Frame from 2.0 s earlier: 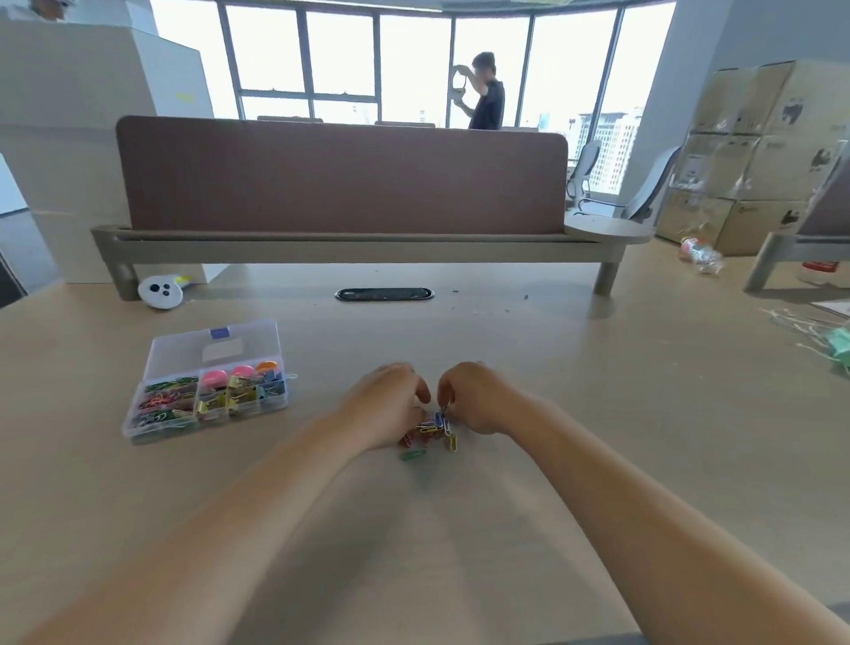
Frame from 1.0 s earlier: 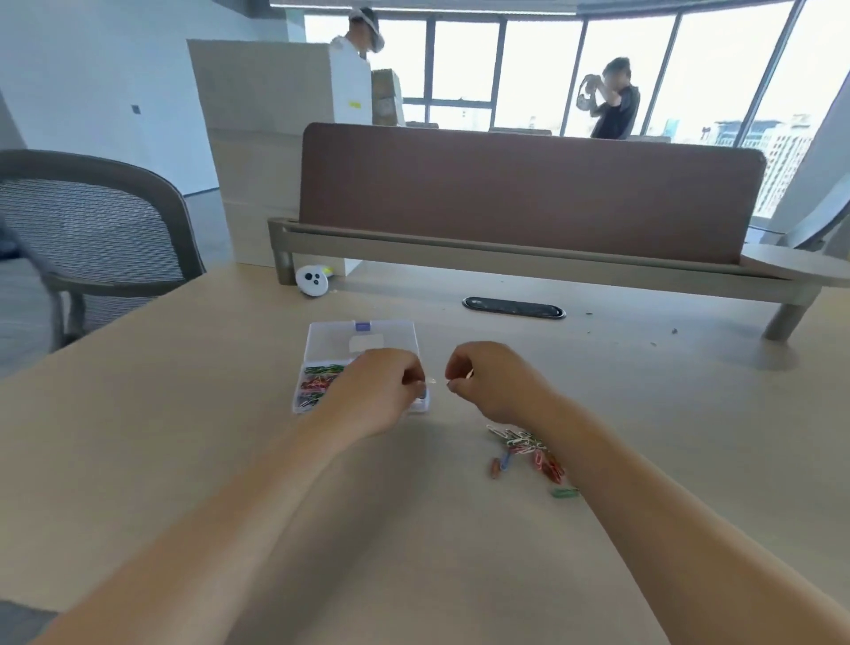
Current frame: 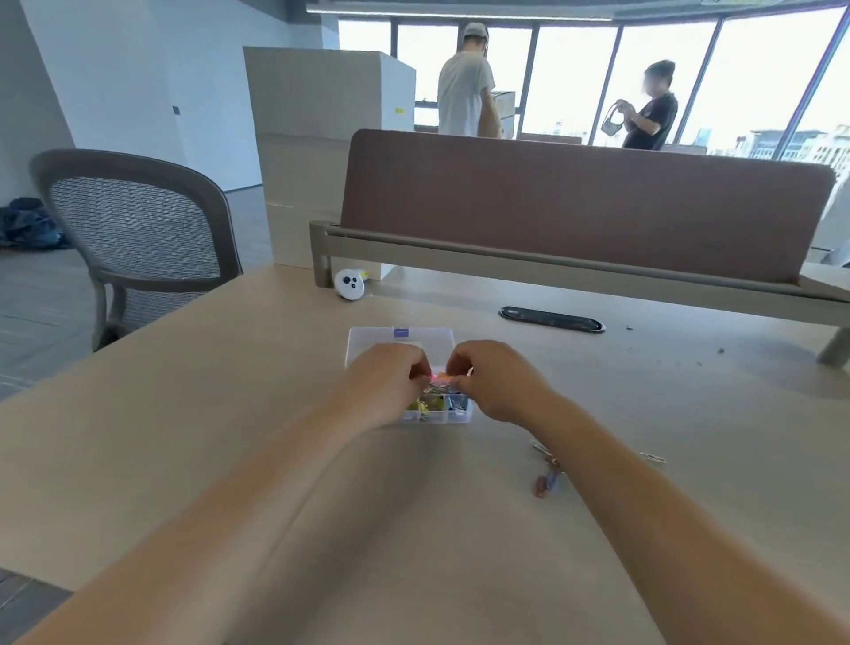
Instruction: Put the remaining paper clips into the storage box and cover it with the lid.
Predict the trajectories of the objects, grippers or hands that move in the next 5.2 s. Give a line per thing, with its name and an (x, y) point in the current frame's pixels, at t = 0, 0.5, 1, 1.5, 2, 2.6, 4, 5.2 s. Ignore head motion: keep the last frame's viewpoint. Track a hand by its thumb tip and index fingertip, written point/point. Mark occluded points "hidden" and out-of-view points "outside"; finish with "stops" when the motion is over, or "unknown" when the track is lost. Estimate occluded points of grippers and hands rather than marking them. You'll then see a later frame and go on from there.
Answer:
pile of colored paper clips: (551, 472) (551, 472) (607, 481) (618, 490) (602, 481) (596, 483) (588, 468) (560, 484)
left hand: (426, 370)/(427, 376) (578, 439)/(576, 426) (608, 469)/(600, 482) (562, 456)/(585, 440) (560, 471)/(569, 453) (566, 472)/(594, 484) (602, 467)/(587, 452) (594, 449)/(588, 450)
right hand: (454, 375)/(449, 373) (632, 437)/(610, 435) (676, 487)/(684, 499) (692, 502)/(659, 467) (642, 492)/(624, 478) (633, 479)/(606, 476) (616, 471)/(607, 466) (631, 465)/(624, 469)

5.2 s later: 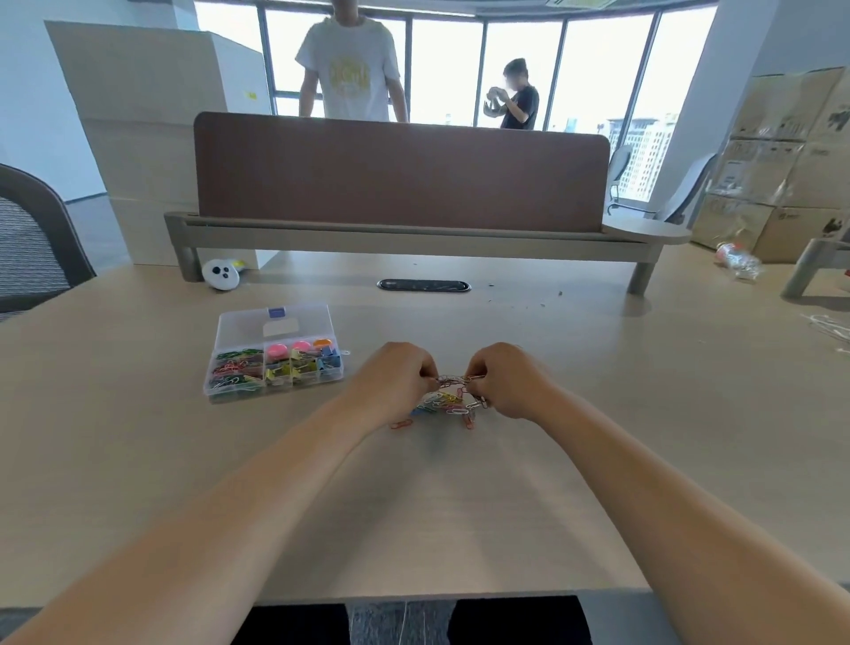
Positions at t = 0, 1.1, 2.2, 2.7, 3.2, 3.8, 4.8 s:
bunch of colored paper clips: (453, 388) (292, 351) (245, 354) (223, 352) (220, 363) (220, 369) (236, 366)
left hand: (439, 375)/(437, 378) (261, 352)/(261, 358) (230, 368)/(234, 372) (198, 339)/(192, 359) (211, 362)/(211, 364) (203, 373)/(208, 376) (222, 367)/(239, 365)
right hand: (472, 383)/(466, 388) (316, 340)/(319, 344) (254, 344)/(254, 349) (235, 353)/(236, 358) (229, 362)/(229, 368) (233, 364)/(220, 364) (247, 357)/(240, 360)

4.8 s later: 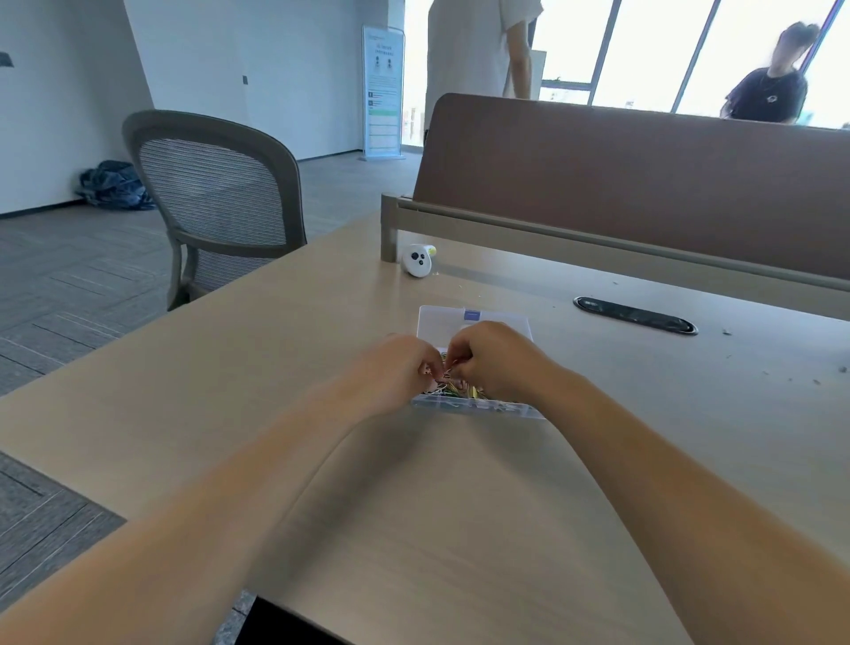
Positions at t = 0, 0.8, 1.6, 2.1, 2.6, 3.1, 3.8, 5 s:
pile of colored paper clips: (646, 499) (646, 499) (646, 499) (646, 499) (646, 499) (646, 499) (646, 499) (662, 489)
bunch of colored paper clips: (444, 375) (432, 360) (443, 367) hidden hidden hidden hidden hidden
left hand: (431, 373)/(445, 374) (419, 342)/(425, 350) (428, 361)/(441, 370) (429, 358)/(431, 373) (412, 337)/(421, 345) (414, 340)/(418, 346) (675, 444)/(665, 447) (665, 485)/(670, 503)
right hand: (455, 367)/(447, 368) (445, 354)/(436, 355) (461, 352)/(444, 353) (469, 345)/(450, 340) (445, 346)/(428, 340) (448, 351)/(436, 347) (713, 450)/(699, 451) (731, 505)/(698, 504)

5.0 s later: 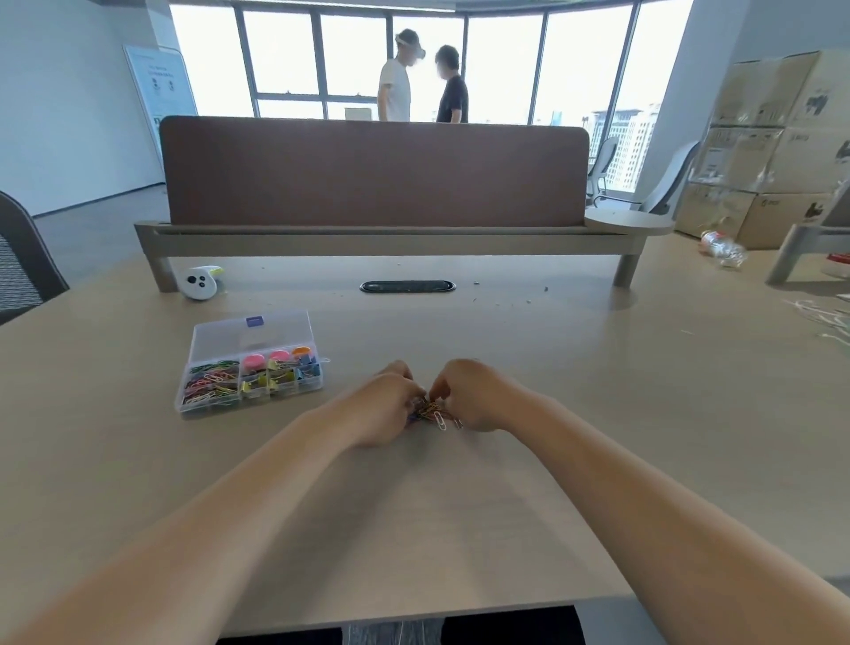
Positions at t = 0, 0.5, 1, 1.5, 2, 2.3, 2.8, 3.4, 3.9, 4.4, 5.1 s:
small bunch of paper clips: hidden hidden hidden hidden (422, 398) (391, 374) (246, 357) (217, 345) (207, 357) (198, 361) (210, 364)
left hand: (407, 405)/(415, 417) (416, 411)/(423, 391) (418, 405)/(418, 402) (418, 401)/(420, 403) (411, 393)/(412, 398) (383, 367)/(380, 367) (231, 349)/(229, 349) (200, 350)/(199, 352) (196, 356)/(206, 358) (176, 342)/(190, 344) (193, 358)/(200, 359)
right hand: (449, 401)/(434, 410) (430, 422)/(437, 403) (440, 409)/(448, 419) (448, 398)/(441, 403) (441, 399)/(445, 392) (409, 372)/(414, 372) (267, 348)/(272, 345) (221, 336)/(225, 333) (209, 344)/(208, 340) (212, 353)/(199, 353) (220, 352)/(204, 347)

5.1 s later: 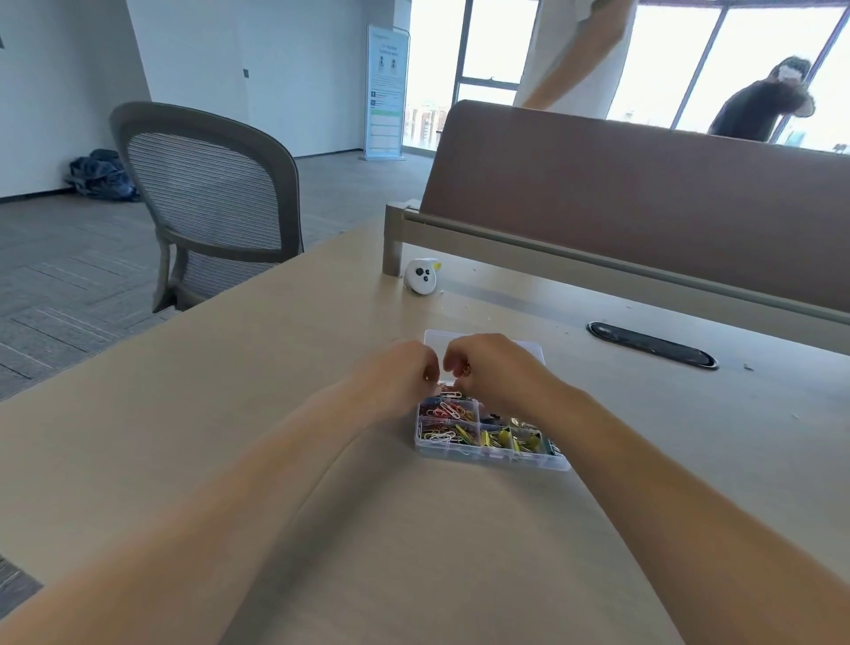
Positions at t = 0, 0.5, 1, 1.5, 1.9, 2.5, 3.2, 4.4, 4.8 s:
pile of colored paper clips: (690, 552) (690, 552) (690, 552) (690, 552) (683, 541) (680, 544) (688, 569) (691, 563) (665, 548)
left hand: (432, 377)/(436, 379) (423, 368)/(432, 376) (462, 367)/(462, 369) (721, 508)/(698, 497) (733, 578)/(724, 536) (725, 562)/(710, 558) (722, 571)/(704, 559) (754, 605)/(759, 612) (729, 603)/(736, 633)
right hand: (459, 378)/(443, 366) (464, 371)/(437, 361) (495, 368)/(475, 365) (772, 515)/(732, 505) (813, 630)/(784, 598) (781, 603)/(828, 637) (793, 615)/outside outside outside

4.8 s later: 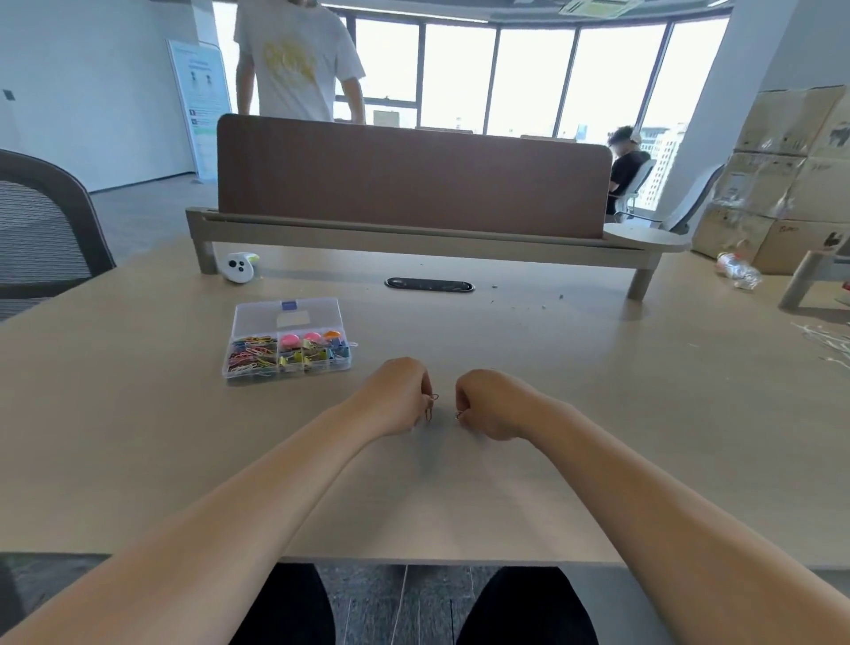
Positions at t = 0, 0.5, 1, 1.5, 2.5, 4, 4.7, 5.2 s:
clear plastic storage box lid: (287, 317) (287, 317) (287, 317) (287, 317) (282, 317) (298, 336) (296, 352) (296, 350)
pile of colored paper clips: (432, 404) (342, 351) (255, 334) (241, 344) hidden hidden hidden hidden
left hand: (422, 397)/(426, 411) (342, 344)/(338, 351) (249, 333)/(244, 332) (236, 342)/(236, 343) (242, 308)/(243, 317) (233, 324)/(239, 333) (262, 355)/(275, 360) (281, 374)/(268, 371)
right hand: (465, 413)/(472, 414) (369, 360)/(372, 360) (268, 337)/(268, 334) (252, 345)/(249, 343) (284, 312)/(288, 325) (349, 334)/(338, 317) (294, 356)/(308, 358) (294, 365)/(308, 351)

